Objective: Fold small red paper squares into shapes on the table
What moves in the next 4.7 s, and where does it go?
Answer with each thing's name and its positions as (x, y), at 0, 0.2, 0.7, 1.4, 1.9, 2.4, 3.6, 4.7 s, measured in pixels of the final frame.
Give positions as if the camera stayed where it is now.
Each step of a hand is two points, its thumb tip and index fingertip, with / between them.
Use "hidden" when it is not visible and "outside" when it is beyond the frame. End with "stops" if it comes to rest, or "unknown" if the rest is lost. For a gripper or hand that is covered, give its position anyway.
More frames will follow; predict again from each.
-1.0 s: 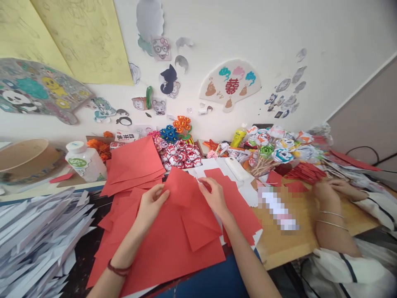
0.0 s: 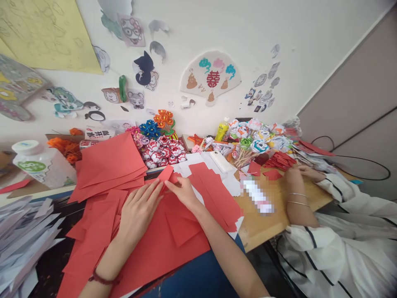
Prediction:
small red paper square: (165, 177) (162, 184) (160, 196) (153, 202) (155, 199) (154, 201) (154, 201) (158, 205)
left hand: (158, 198)/(163, 184) (156, 191)/(156, 183) (152, 189)/(158, 187) (155, 190)/(154, 194) (156, 192)/(159, 193) (155, 192)/(159, 195) (155, 192)/(157, 196) (153, 192)/(153, 197)

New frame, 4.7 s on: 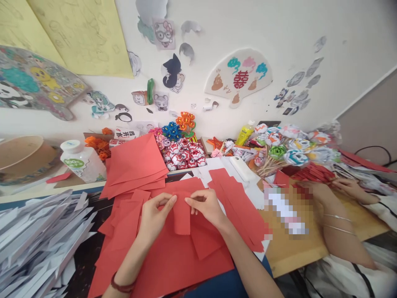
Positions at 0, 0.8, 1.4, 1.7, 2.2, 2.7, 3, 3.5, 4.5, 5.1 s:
small red paper square: (182, 213) (182, 210) (188, 197) (184, 202) (183, 210) (181, 215) (187, 201) (181, 203) (175, 191) (179, 191)
left hand: (177, 199)/(176, 203) (178, 200)/(176, 209) (178, 199)/(176, 210) (175, 198)/(176, 203) (179, 202)/(182, 208) (177, 206)/(181, 209) (173, 204)/(176, 208) (170, 195)/(171, 196) (158, 191)/(161, 191) (175, 194)/(177, 180)
right hand: (187, 198)/(188, 206) (189, 196)/(190, 204) (197, 189)/(197, 197) (192, 193)/(198, 202) (186, 198)/(186, 201) (188, 201)/(187, 205) (199, 191)/(199, 194) (190, 194)/(190, 196) (188, 196)/(186, 196) (185, 192)/(191, 195)

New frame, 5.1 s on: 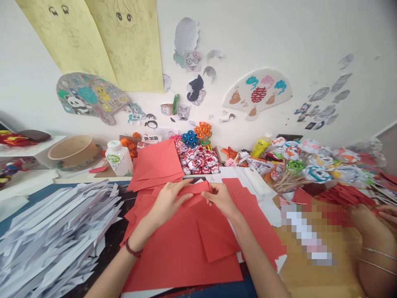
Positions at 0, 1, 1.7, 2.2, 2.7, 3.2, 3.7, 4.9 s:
small red paper square: (195, 191) (192, 191) (192, 206) (193, 209) (194, 205) (191, 211) (190, 199) (190, 215)
left hand: (192, 194)/(193, 181) (187, 193)/(189, 193) (187, 198)/(186, 204) (186, 203)/(188, 208) (187, 194)/(187, 193) (187, 201)/(189, 208) (183, 191)/(185, 190) (191, 198)/(192, 200)
right hand: (201, 193)/(205, 197) (196, 193)/(197, 189) (196, 197)/(194, 196) (196, 198)/(194, 204) (205, 192)/(202, 197) (200, 207)/(197, 211) (197, 196)/(203, 202) (197, 199)/(195, 203)

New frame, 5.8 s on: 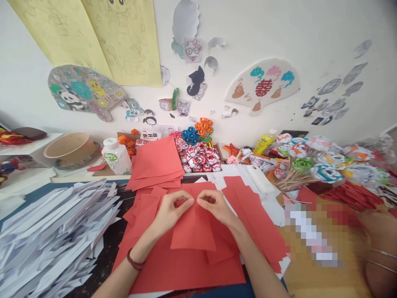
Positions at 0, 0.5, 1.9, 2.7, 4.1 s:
small red paper square: (194, 225) (197, 203) (194, 198) (177, 184) (145, 210)
left hand: (194, 199)/(195, 205) (187, 194)/(183, 198) (183, 190)/(180, 196) (177, 186)/(176, 191) (196, 212)/(193, 226)

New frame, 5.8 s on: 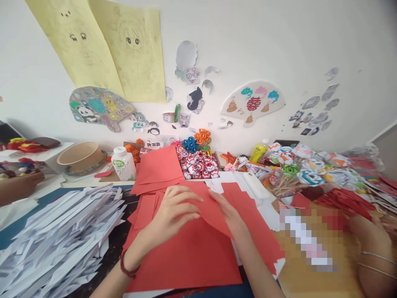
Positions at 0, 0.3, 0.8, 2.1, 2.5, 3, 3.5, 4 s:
creased red paper square: (212, 212) (194, 187) (191, 194) (189, 191) (188, 192) (187, 193) (186, 194) (186, 197)
left hand: (197, 213)/(199, 214) (183, 185)/(183, 191) (180, 186)/(180, 190) (184, 190)/(187, 186) (185, 190)/(185, 188) (183, 189)/(183, 189) (184, 189)/(182, 189) (178, 187)/(179, 190)

